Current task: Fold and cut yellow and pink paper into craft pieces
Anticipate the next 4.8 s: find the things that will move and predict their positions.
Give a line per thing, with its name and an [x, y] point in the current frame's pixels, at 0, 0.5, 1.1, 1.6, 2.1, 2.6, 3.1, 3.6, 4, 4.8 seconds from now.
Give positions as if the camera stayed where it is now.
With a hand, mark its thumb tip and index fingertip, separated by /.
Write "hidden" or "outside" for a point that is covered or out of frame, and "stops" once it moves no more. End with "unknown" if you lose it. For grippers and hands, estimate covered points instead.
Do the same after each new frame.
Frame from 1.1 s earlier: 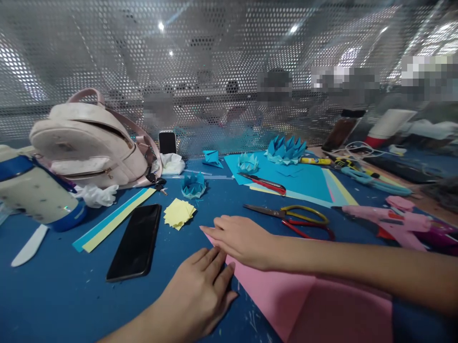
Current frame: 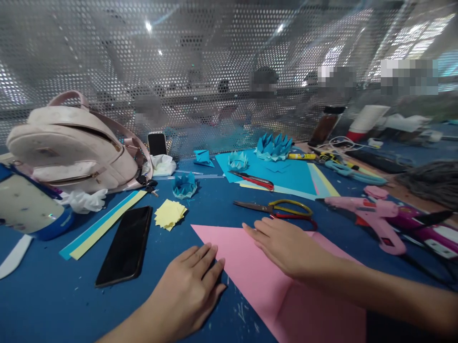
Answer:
pink paper sheet: [286, 288] [286, 288] [286, 288] [286, 288] [293, 282] [258, 269] [249, 265] [246, 266] [245, 268] [256, 298]
left hand: [224, 283]/[226, 261] [223, 281]/[229, 261] [224, 281]/[229, 262] [223, 283]/[230, 265] [216, 267]/[228, 258] [225, 259]/[219, 239] [209, 262]/[211, 259] [210, 263]/[216, 261] [211, 264]/[216, 260] [210, 274]/[225, 272]
right hand: [259, 239]/[245, 228] [309, 245]/[282, 229] [342, 255]/[312, 235] [292, 230]/[293, 233] [289, 235]/[294, 238] [275, 231]/[279, 232] [280, 240]/[279, 236] [293, 244]/[293, 248] [293, 243]/[292, 246] [308, 247]/[293, 252]

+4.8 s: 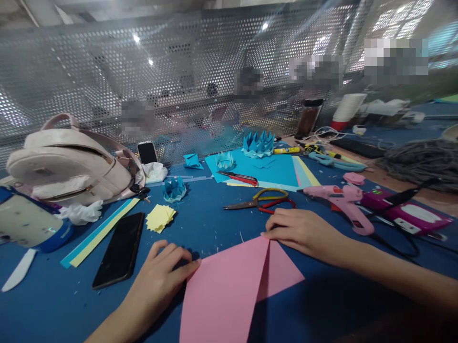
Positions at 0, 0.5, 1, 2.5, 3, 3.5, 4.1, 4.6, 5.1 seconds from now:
pink paper sheet: [233, 284] [237, 284] [226, 270] [272, 283] [268, 280] [274, 297] [270, 292] [274, 298] [275, 297]
right hand: [274, 233]/[266, 240] [278, 237]/[267, 239] [259, 234]/[254, 237] [237, 235]/[259, 237] [238, 237]/[260, 239] [209, 240]/[230, 244] [206, 239]/[231, 242] [210, 242]/[231, 246] [212, 241]/[225, 251]

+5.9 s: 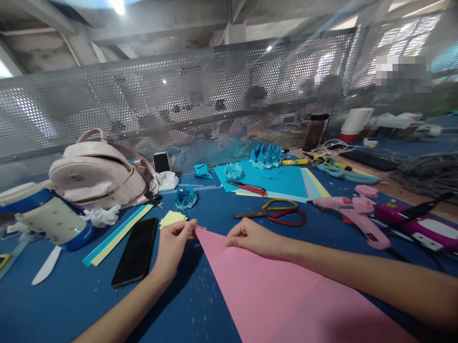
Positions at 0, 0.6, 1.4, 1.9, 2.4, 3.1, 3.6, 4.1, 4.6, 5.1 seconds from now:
pink paper sheet: [283, 297] [282, 302] [251, 289] [248, 284] [244, 287] [253, 315] [253, 315] [253, 326] [237, 315] [234, 315]
left hand: [197, 218]/[202, 227] [212, 232]/[210, 243] [181, 207]/[177, 215] [216, 284]/[208, 242] [203, 282]/[202, 285] [203, 291]/[212, 291] [199, 284]/[213, 295] [229, 264]/[237, 265] [255, 242]/[237, 264] [256, 242]/[235, 263]
right hand: [226, 243]/[237, 254] [216, 241]/[233, 248] [265, 248]/[288, 255] [273, 247]/[273, 255] [277, 255]/[276, 258] [289, 261]/[277, 266] [286, 258]/[287, 263] [278, 254]/[280, 256] [245, 230]/[242, 228] [246, 234]/[250, 237]

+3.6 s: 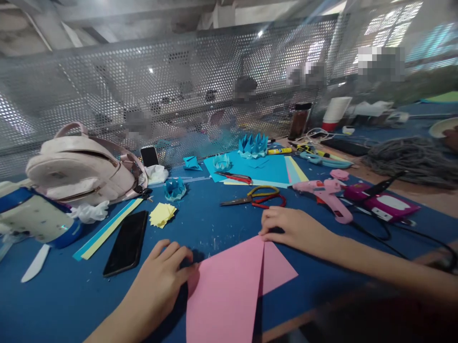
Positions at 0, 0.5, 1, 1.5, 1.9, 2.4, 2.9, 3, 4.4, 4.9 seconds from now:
pink paper sheet: [233, 284] [234, 297] [217, 290] [216, 286] [218, 288] [225, 269] [225, 247] [226, 247] [220, 240] [217, 241]
left hand: [185, 263]/[198, 272] [212, 244]/[220, 244] [233, 222]/[219, 243] [234, 222]/[218, 242] [232, 220]/[211, 238] [227, 220]/[221, 242] [195, 281]/[210, 209] [199, 279]/[214, 222] [195, 242]/[190, 221] [188, 246]/[187, 236]
right hand: [263, 235]/[265, 239] [256, 232]/[258, 234] [226, 213]/[224, 211] [226, 216]/[231, 219] [227, 211]/[235, 215] [234, 198]/[241, 203] [240, 187]/[243, 190] [240, 189]/[242, 192] [234, 222]/[242, 221] [236, 227]/[241, 227]

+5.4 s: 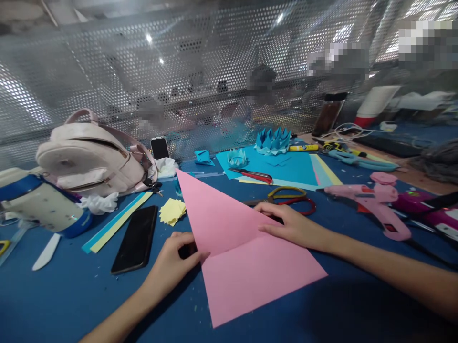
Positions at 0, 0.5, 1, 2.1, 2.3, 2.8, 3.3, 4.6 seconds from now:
pink paper sheet: [245, 255] [269, 274] [275, 274] stops
left hand: [206, 249]/[209, 250] [218, 290]/[227, 262] unknown
right hand: [256, 226]/[250, 220] [262, 230]/[247, 224] [250, 250]/[229, 225] [192, 232]/[185, 214] [194, 230]/[186, 215] [210, 230]/[201, 222] [226, 240]/[215, 222] [328, 276]/[309, 247]

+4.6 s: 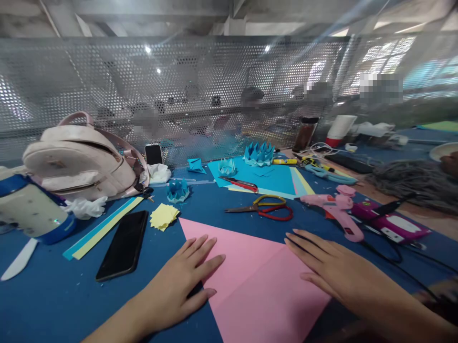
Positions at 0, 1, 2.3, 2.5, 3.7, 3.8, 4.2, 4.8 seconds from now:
pink paper sheet: [261, 278] [259, 288] [236, 287] [238, 288] [239, 289] [233, 291] [214, 289] [212, 286]
left hand: [213, 292]/[227, 258] [210, 281]/[216, 236] [191, 253]/[202, 260] [181, 257]/[202, 260] [210, 273]/[217, 249] [220, 261]/[225, 239] [231, 211]/[221, 233] [231, 214]/[226, 231]
right hand: [300, 271]/[285, 247] [272, 248]/[279, 247] [271, 239]/[263, 249] [280, 247]/[273, 252] [266, 225]/[268, 231] [257, 220]/[258, 224] [231, 200]/[233, 207] [230, 208]/[225, 207]

